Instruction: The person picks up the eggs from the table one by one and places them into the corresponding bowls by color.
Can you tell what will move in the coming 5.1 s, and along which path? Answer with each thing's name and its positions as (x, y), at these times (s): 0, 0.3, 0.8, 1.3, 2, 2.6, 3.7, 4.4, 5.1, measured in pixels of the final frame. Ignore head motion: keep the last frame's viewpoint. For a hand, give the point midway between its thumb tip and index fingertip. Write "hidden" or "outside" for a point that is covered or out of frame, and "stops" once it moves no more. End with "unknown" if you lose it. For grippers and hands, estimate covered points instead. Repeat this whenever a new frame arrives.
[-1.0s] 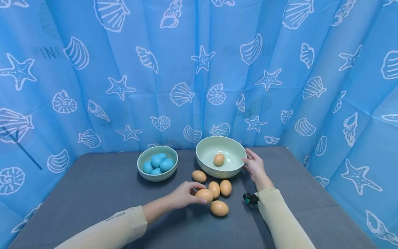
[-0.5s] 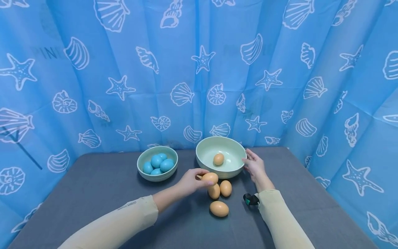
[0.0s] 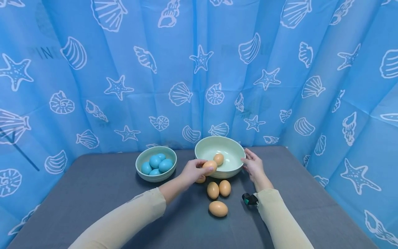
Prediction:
brown egg: (210, 166) (210, 160) (211, 153) (210, 147) (213, 150) (213, 156) stops
left hand: (215, 164) (216, 158) (216, 152) (215, 146) (215, 149) (214, 153) (200, 145) (201, 174) (202, 177)

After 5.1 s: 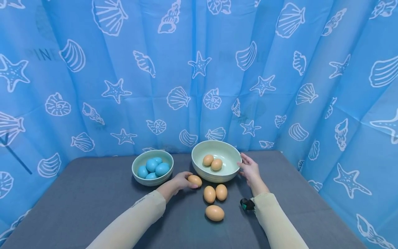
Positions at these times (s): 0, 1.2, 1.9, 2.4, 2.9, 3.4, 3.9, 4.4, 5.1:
brown egg: (195, 181) (192, 180) (196, 170) (202, 163) (213, 160) (221, 168) (220, 172) (219, 171) (217, 170)
left hand: (199, 181) (196, 180) (200, 169) (207, 162) (218, 160) (224, 169) (222, 171) (222, 170) (214, 162)

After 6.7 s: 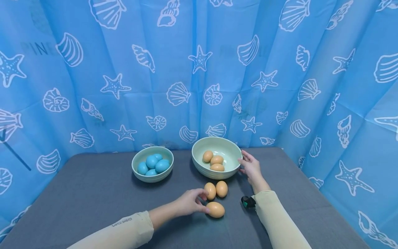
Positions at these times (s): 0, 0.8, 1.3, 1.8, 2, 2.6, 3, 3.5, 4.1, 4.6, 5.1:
brown egg: (215, 210) (216, 209) (215, 211) (213, 209) (211, 207) (209, 189) (204, 166) (207, 155) (211, 158) (211, 162) (213, 164)
left hand: (213, 204) (219, 208) (220, 210) (217, 209) (216, 207) (213, 188) (208, 166) (211, 154) (215, 158) (215, 161) (215, 165)

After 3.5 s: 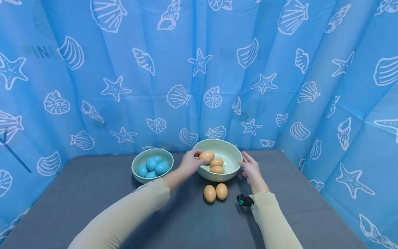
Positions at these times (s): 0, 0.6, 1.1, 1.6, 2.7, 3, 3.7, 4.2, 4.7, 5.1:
brown egg: (206, 157) (211, 160) (211, 164) (213, 166) (206, 164) stops
left hand: (210, 157) (215, 160) (215, 163) (215, 167) (205, 160) (203, 168) (212, 190) (216, 192) stops

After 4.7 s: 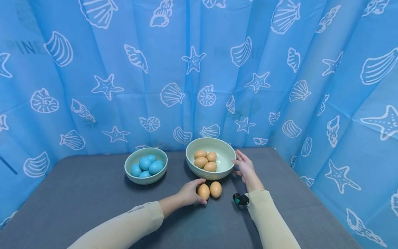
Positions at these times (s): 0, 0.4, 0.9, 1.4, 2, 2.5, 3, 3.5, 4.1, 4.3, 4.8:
brown egg: (210, 167) (210, 167) (210, 167) (210, 167) (210, 167) (210, 167) (210, 167) (210, 167) (222, 164) stops
brown egg: (203, 192) (204, 189) (206, 179) (206, 166) (205, 155) (205, 154) (209, 160) (208, 163) (210, 168) stops
left hand: (210, 191) (211, 188) (212, 179) (213, 166) (212, 155) (211, 153) (214, 161) (213, 163) (213, 167) (212, 167) (214, 163)

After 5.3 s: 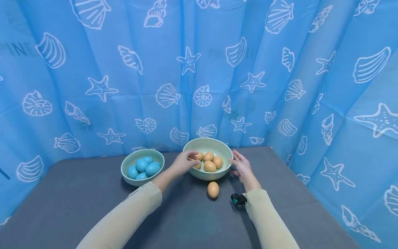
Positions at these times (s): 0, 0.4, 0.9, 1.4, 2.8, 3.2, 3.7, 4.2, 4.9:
brown egg: (213, 190) (213, 190) (213, 190) (213, 188) (209, 186) (205, 179) (203, 172) (202, 168) (203, 160)
left hand: (203, 158) (202, 170) (205, 184) (214, 189) (215, 189) (212, 181) (209, 173) (209, 169) (209, 161)

